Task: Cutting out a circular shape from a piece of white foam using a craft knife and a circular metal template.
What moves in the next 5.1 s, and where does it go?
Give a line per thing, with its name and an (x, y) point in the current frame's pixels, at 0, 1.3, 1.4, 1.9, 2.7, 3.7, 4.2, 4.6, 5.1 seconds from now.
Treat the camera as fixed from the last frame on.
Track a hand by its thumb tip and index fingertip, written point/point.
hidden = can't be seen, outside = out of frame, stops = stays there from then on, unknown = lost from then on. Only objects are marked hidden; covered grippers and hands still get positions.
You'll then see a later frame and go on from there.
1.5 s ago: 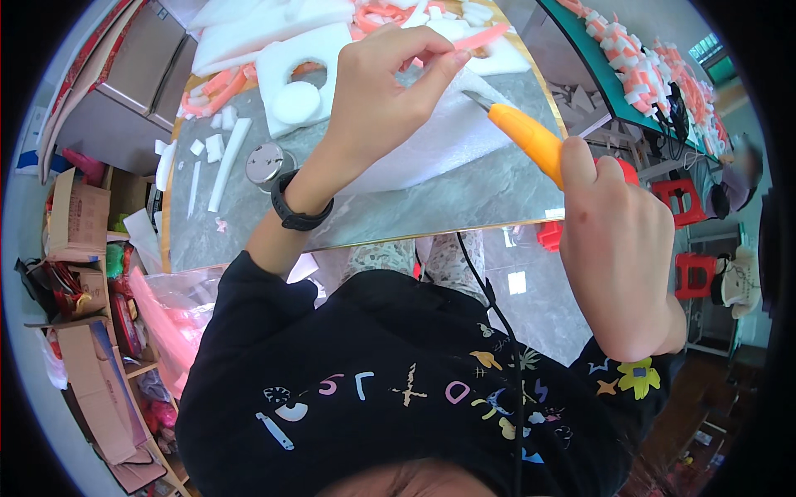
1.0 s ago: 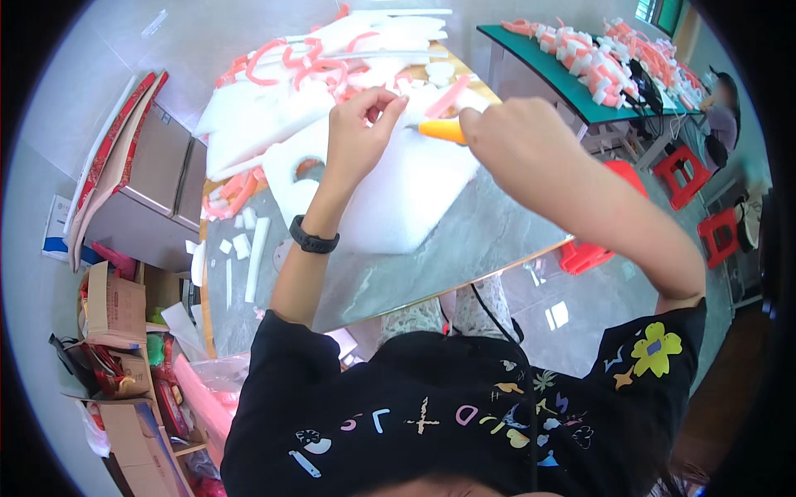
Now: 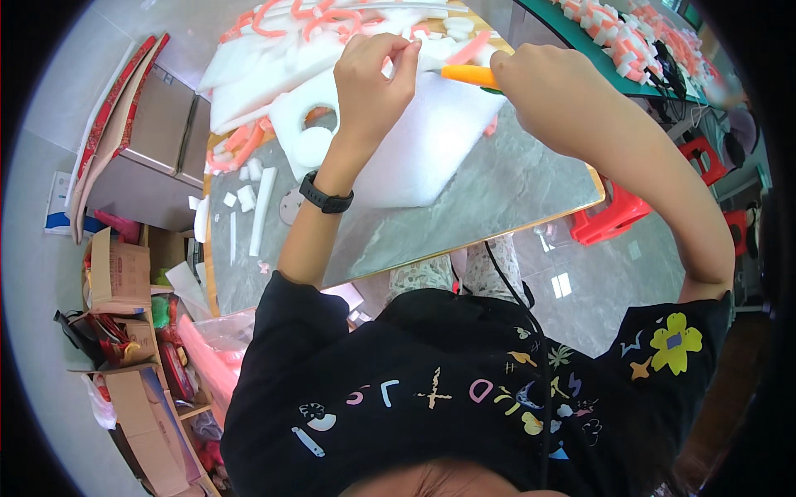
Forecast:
yellow craft knife: (473, 76) (494, 135) (486, 135) (483, 157) (493, 225) (470, 213) (498, 203) (514, 165) (465, 145)
white square foam sheet: (417, 139) (445, 160) (441, 166) (433, 190) (442, 191) (437, 185) (438, 187) (422, 183) (422, 183)
left hand: (414, 49)/(407, 54) (407, 189)/(419, 182) (408, 204)/(416, 197) (414, 236)/(413, 212) (421, 240)/(421, 197) (427, 242)/(418, 194) (426, 241)/(417, 191) (352, 234)/(290, 184) (285, 233)/(196, 190)
right hand: (525, 91)/(511, 76) (475, 160)/(486, 154) (473, 164)/(482, 159) (483, 186)/(487, 178) (508, 235)/(505, 216) (490, 207)/(493, 194) (528, 199)/(519, 180) (526, 189)/(529, 178) (477, 167)/(487, 170)

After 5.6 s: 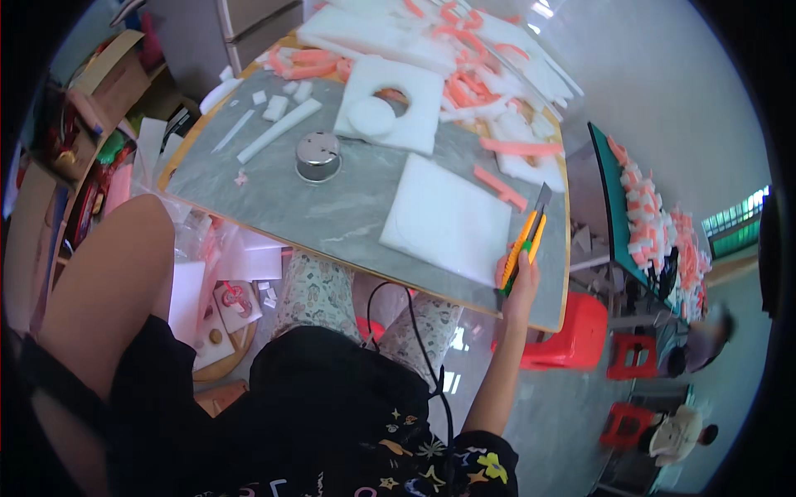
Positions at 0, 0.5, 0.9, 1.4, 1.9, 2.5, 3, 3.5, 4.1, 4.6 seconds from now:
yellow craft knife: (527, 241) (459, 229) (457, 229) (459, 226) (458, 221) (470, 232) (466, 234) (463, 230) (460, 228) (452, 192)
left hand: (342, 21)/outside (366, 81)/outside (382, 70)/outside (359, 104)/outside (348, 171)/(301, 21) (271, 188)/(141, 106) (243, 251)/(84, 235) unknown
right hand: (522, 246)/(507, 244) (455, 246)/(466, 241) (455, 246)/(464, 244) (457, 243)/(467, 244) (457, 241)/(467, 242) (463, 248)/(470, 245) (461, 252)/(467, 249) (461, 247)/(468, 243) (467, 243)/(477, 237) (470, 206)/(478, 189)

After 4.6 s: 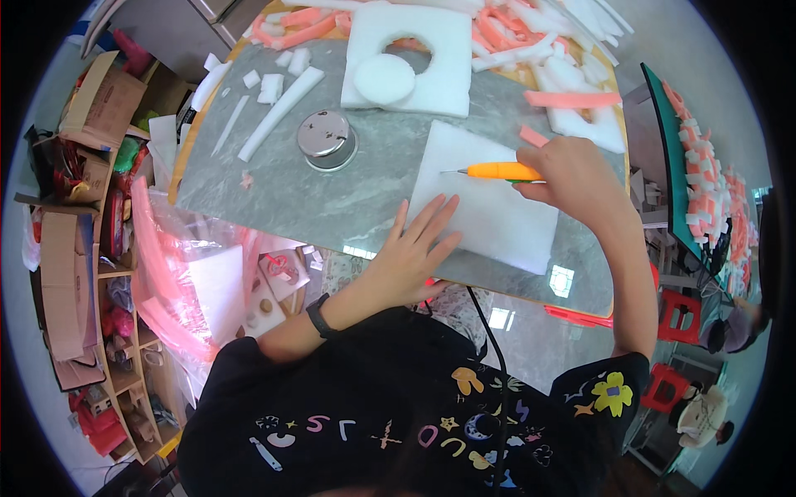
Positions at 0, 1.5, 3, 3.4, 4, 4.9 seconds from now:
yellow craft knife: (502, 171) (542, 237) (532, 199) (525, 190) (553, 178) (550, 190)
white square foam sheet: (485, 199) (485, 201) hidden hidden (480, 191) (497, 219)
left hand: (443, 286)/(469, 231) (430, 247)/(433, 184) unknown
right hand: (524, 189)/(533, 167) (553, 256)/(562, 233) (550, 207)/(548, 183) (547, 200)/(537, 176) (580, 191)/(563, 160) (554, 205)/(546, 203)

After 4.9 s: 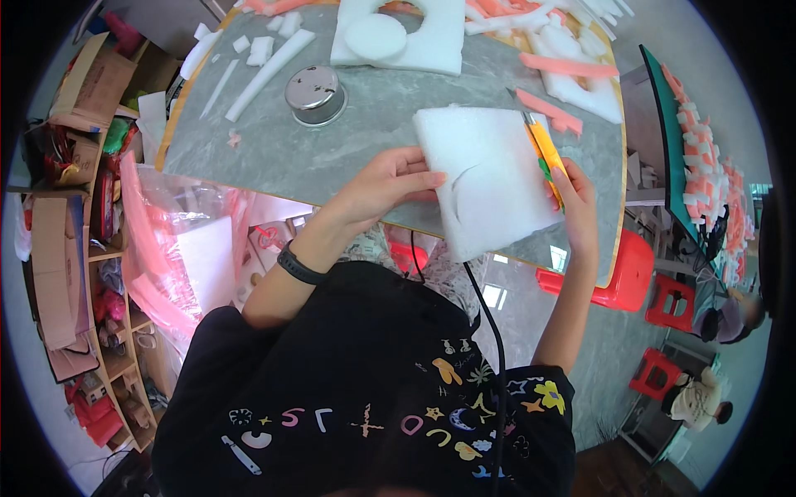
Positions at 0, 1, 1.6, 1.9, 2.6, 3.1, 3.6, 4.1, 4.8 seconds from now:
yellow craft knife: (546, 153) (559, 159) (572, 154) (546, 146) (571, 193) (523, 203) (541, 213) (558, 202) (543, 187)
white square foam sheet: (491, 176) (490, 156) (440, 175) (442, 185) (450, 179) (450, 188) (458, 193) (449, 193) (443, 200)
left hand: (444, 177)/(454, 159) (438, 144)/(457, 128) (432, 93)/(444, 91) (452, 108)/(451, 110) (428, 145)/(422, 125) (429, 168)/(432, 138) (448, 175)/(447, 145) (451, 174)/(442, 150) (455, 179)/(452, 149)
right hand: (551, 167)/(542, 166) (559, 176)/(547, 170) (562, 182)/(559, 156) (514, 169)/(526, 157) (543, 202)/(556, 189) (525, 239)/(525, 195) (551, 256)/(563, 225) (578, 243)/(598, 217) (567, 229)/(592, 219)

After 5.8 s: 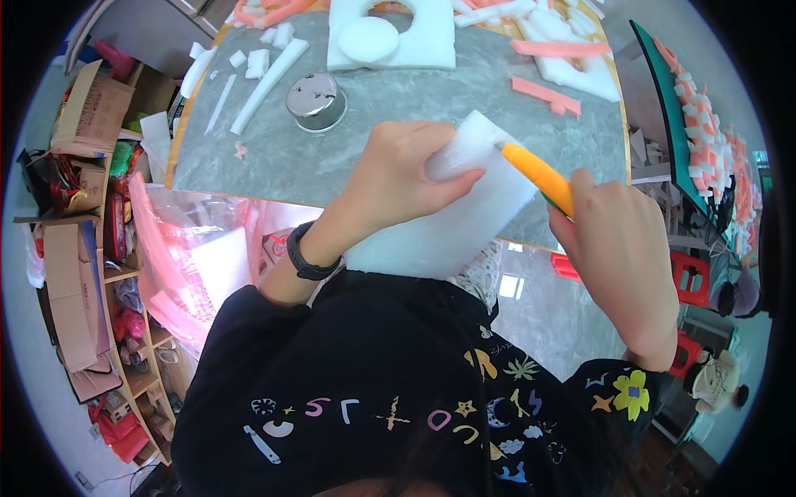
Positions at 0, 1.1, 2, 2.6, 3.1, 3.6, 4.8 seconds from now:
yellow craft knife: (539, 175) (545, 180) (541, 187) (533, 191) (520, 187) (536, 183) (550, 182)
white square foam sheet: (448, 205) (444, 202) (440, 204) (444, 204) (443, 205) (474, 200) (491, 158)
left hand: (475, 171)/(449, 156) (462, 167)/(424, 158) (459, 172)/(417, 164) (459, 168)/(423, 162) (454, 170)/(437, 153) (465, 157)/(447, 140) (477, 115)/(456, 95)
right hand: (559, 214)/(587, 210) (560, 210)/(580, 205) (548, 218)/(578, 213) (536, 217)/(566, 218) (523, 212)/(551, 216) (530, 211)/(557, 214) (538, 207)/(566, 222)

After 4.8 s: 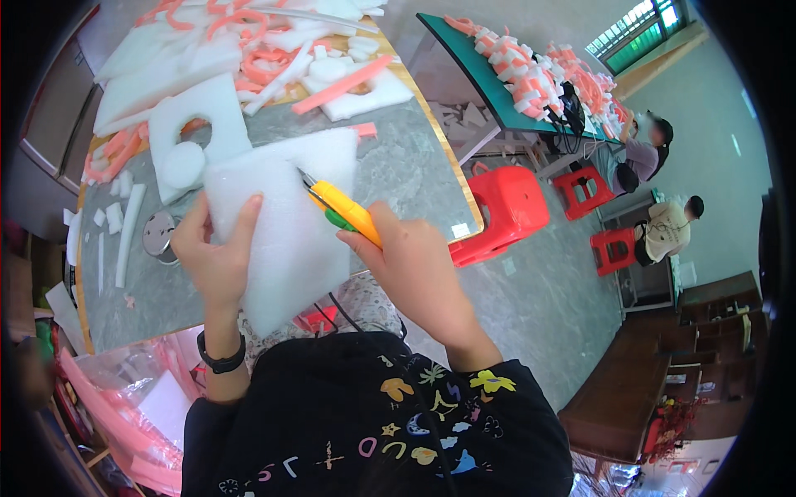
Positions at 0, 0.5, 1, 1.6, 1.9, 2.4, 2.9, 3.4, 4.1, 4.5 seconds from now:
yellow craft knife: (346, 211) (391, 208) (413, 202) (411, 204) (398, 209) (411, 195) (371, 209) (367, 192) (361, 179) (342, 179)
white square foam sheet: (286, 224) (262, 190) (302, 173) (306, 202) (306, 206) (296, 194) (287, 188) (285, 189) (283, 193) (279, 195)
left hand: (257, 198)/(239, 191) (208, 178)/(197, 183) (274, 227)/(262, 196) (271, 255)/(266, 220) (277, 258)/(276, 208) (280, 220)/(257, 191) (263, 221)/(234, 199) (260, 215)/(232, 193) (267, 212)/(239, 182) (264, 208)/(239, 180)
right hand: (346, 237)/(379, 233) (394, 233)/(402, 235) (391, 216)/(399, 208) (385, 220)/(396, 211) (379, 219)/(385, 212) (394, 208)/(398, 207) (391, 224)/(387, 200) (405, 199)/(391, 173) (408, 187)/(404, 161) (391, 181)/(388, 167)

